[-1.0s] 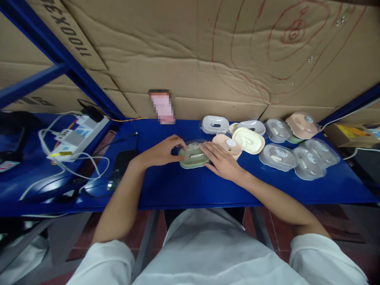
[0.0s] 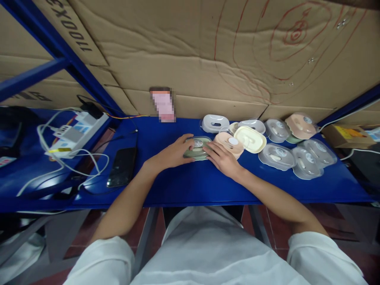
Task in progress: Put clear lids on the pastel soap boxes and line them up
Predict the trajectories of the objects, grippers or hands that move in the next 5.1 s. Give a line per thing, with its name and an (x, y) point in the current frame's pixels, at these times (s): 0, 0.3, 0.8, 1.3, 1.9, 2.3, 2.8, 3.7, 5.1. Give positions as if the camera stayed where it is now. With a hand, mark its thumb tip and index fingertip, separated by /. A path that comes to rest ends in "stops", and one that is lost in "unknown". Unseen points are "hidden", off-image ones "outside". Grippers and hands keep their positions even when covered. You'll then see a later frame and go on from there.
green soap box: (198, 150) (198, 150) (169, 140) (157, 140) stops
clear lid with sticker: (198, 146) (198, 146) (169, 137) (157, 136) stops
pink soap box tray: (230, 144) (230, 144) (222, 141) (217, 142) (216, 142) (218, 139) (219, 143) (216, 149) (210, 163)
clear lid with sticker: (231, 142) (231, 142) (225, 140) (222, 140) (220, 140) (224, 138) (227, 140) (220, 145) (201, 149)
cream soap box base: hidden hidden hidden (212, 151) (216, 155) (211, 154) (193, 146) (193, 146) (195, 143)
left hand: (196, 159)/(192, 151) (195, 160)/(191, 153) (162, 151)/(161, 143) (195, 151)/(195, 148) (210, 167)/(217, 156) (206, 165)/(208, 162) (196, 154)/(193, 149) (194, 154)/(194, 146) (194, 154)/(195, 137)
right hand: (207, 157)/(201, 148) (209, 157)/(200, 149) (217, 149)/(217, 140) (220, 148)/(212, 144) (215, 152)/(211, 147) (223, 144)/(217, 140) (223, 142)/(218, 136) (229, 135)/(228, 133) (218, 151)/(205, 149)

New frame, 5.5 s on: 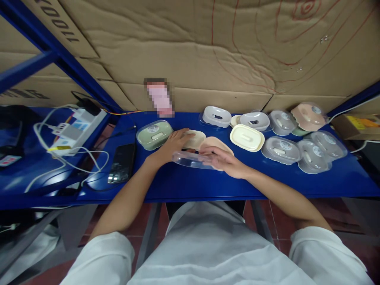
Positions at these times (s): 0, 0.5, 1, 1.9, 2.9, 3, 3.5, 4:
clear lid with sticker: (194, 160) (201, 149) (202, 146) (201, 146) (201, 147) stops
cream soap box base: (194, 140) (196, 143) (201, 150) (201, 150) (201, 151) stops
left hand: (193, 150)/(194, 136) (195, 156)/(195, 126) (194, 159)/(201, 135) (197, 158)/(200, 136) (196, 161)/(201, 136) (198, 162)/(201, 136) (197, 164)/(201, 138) (196, 162)/(203, 140)
right hand: (211, 162)/(199, 154) (207, 164)/(204, 146) (208, 157)/(207, 142) (209, 158)/(204, 142) (210, 160)/(203, 143) (209, 160)/(203, 143) (213, 164)/(203, 145) (208, 162)/(199, 150)

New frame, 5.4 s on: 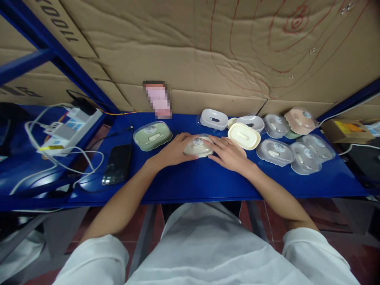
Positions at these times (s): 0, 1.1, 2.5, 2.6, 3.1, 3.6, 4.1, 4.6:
pink soap box tray: (236, 148) (226, 143) (210, 154) (212, 152) (209, 145) (204, 148) (202, 148) (201, 146)
clear lid with sticker: (198, 145) (193, 133) (194, 136) (194, 135) (208, 140) (205, 144) (203, 144) (203, 142)
cream soap box base: (198, 149) (199, 147) (209, 163) (210, 161) (209, 152) hidden hidden hidden
left hand: (198, 157)/(200, 137) (202, 163)/(202, 153) (190, 147)/(193, 134) (191, 147)/(193, 133) (202, 150)/(204, 142) (202, 158)/(204, 139) (201, 156)/(206, 141) (198, 158)/(205, 141)
right hand: (209, 155)/(202, 141) (221, 150)/(219, 144) (215, 164)/(204, 159) (216, 163)/(205, 158) (211, 156)/(213, 128) (211, 159)/(208, 134) (209, 159)/(207, 133) (210, 154)/(206, 136)

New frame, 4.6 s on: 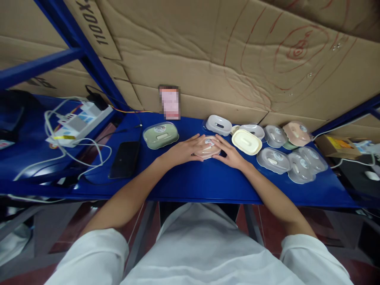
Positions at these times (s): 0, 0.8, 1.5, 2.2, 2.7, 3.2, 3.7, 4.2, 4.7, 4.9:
pink soap box tray: (207, 148) (207, 146) (198, 138) (194, 133) stops
clear lid with sticker: (208, 145) (208, 143) (199, 133) (194, 130) stops
pale grey soap box tray: (219, 125) (219, 125) (219, 125) (217, 149) (216, 138) (221, 140) (224, 148) (223, 146) (216, 150) (216, 151)
cream soap box base: (246, 142) (246, 142) (246, 142) (244, 142) (232, 144) (224, 149) (224, 157) (223, 156) (218, 159) (217, 160)
left hand: (201, 160)/(210, 144) (201, 156)/(210, 143) (194, 145)/(200, 135) (207, 162)/(211, 156) (206, 151)/(207, 146) (208, 153)/(211, 149) (211, 157)/(214, 155) (213, 155)/(216, 151) (210, 159)/(211, 157) (209, 159)/(211, 157)
right hand: (214, 157)/(211, 139) (215, 153)/(210, 140) (220, 136)/(219, 125) (238, 140)/(236, 136) (231, 150)/(224, 147) (235, 140)/(228, 137) (243, 129)/(235, 130) (233, 147)/(229, 135) (222, 154)/(215, 147) (222, 140)/(218, 130)

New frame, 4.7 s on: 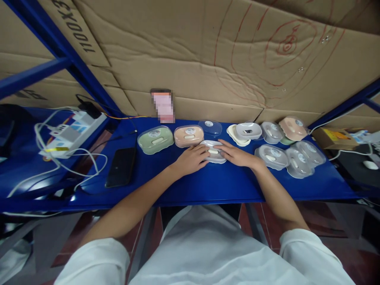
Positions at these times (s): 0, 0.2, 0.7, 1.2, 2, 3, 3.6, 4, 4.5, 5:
pale grey soap box tray: (214, 151) (213, 152) (206, 156) (206, 155) (203, 156) (210, 146) (196, 142) (186, 139) stops
cream soap box base: (216, 161) (215, 161) (209, 165) hidden hidden hidden hidden hidden hidden hidden
clear lid with sticker: (210, 127) (210, 127) (220, 136) (206, 150) (203, 152) (210, 142) (195, 138) (186, 135) stops
pale grey soap box tray: (249, 131) (249, 131) (249, 131) (249, 131) (249, 131) (249, 131) (230, 135) (220, 157) (215, 152) (220, 151)
cream soap box base: (237, 136) (237, 136) (237, 136) (237, 136) (237, 136) (237, 136) (237, 136) (234, 132) (219, 141) (219, 161)
left hand: (208, 161)/(209, 158) (206, 161)/(209, 158) (201, 164)/(202, 163) (203, 165)/(203, 139) (202, 167)/(206, 142) (204, 158)/(206, 145) (192, 146)/(190, 141) (207, 166)/(214, 156) (207, 161)/(206, 158) (213, 159)/(214, 156)
right hand: (220, 155)/(212, 148) (219, 141)/(214, 131) (219, 146)/(218, 135) (216, 164)/(206, 150) (206, 167)/(198, 155) (212, 155)/(210, 139) (225, 140)/(225, 133) (228, 139)/(229, 134) (232, 157)/(221, 150) (235, 138)/(231, 138)

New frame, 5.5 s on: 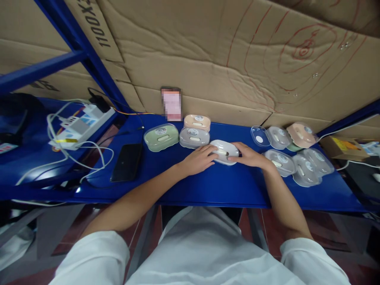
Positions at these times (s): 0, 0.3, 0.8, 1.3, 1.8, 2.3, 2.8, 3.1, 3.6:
pale grey soap box tray: (224, 152) (225, 156) (222, 155) (215, 157) (219, 156) (223, 153) (227, 149) stops
cream soap box base: (226, 162) (227, 164) (224, 165) (216, 167) (220, 165) (223, 162) (226, 157) stops
clear lid with sticker: (260, 137) (260, 137) (260, 137) (260, 137) (260, 137) (251, 138) (245, 135) stops
left hand: (213, 163)/(217, 159) (215, 167)/(222, 162) (214, 166)/(220, 160) (207, 167)/(209, 163) (211, 164)/(216, 161) (214, 162)/(217, 159) (215, 161)/(223, 154) (215, 162)/(222, 154) (212, 158)/(215, 154)
right hand: (229, 159)/(227, 146) (231, 161)/(226, 145) (229, 162)/(224, 144) (234, 147)/(234, 139) (240, 145)/(237, 138) (246, 145)/(245, 142) (256, 131)/(252, 129) (257, 135)/(256, 128) (239, 145)/(242, 134)

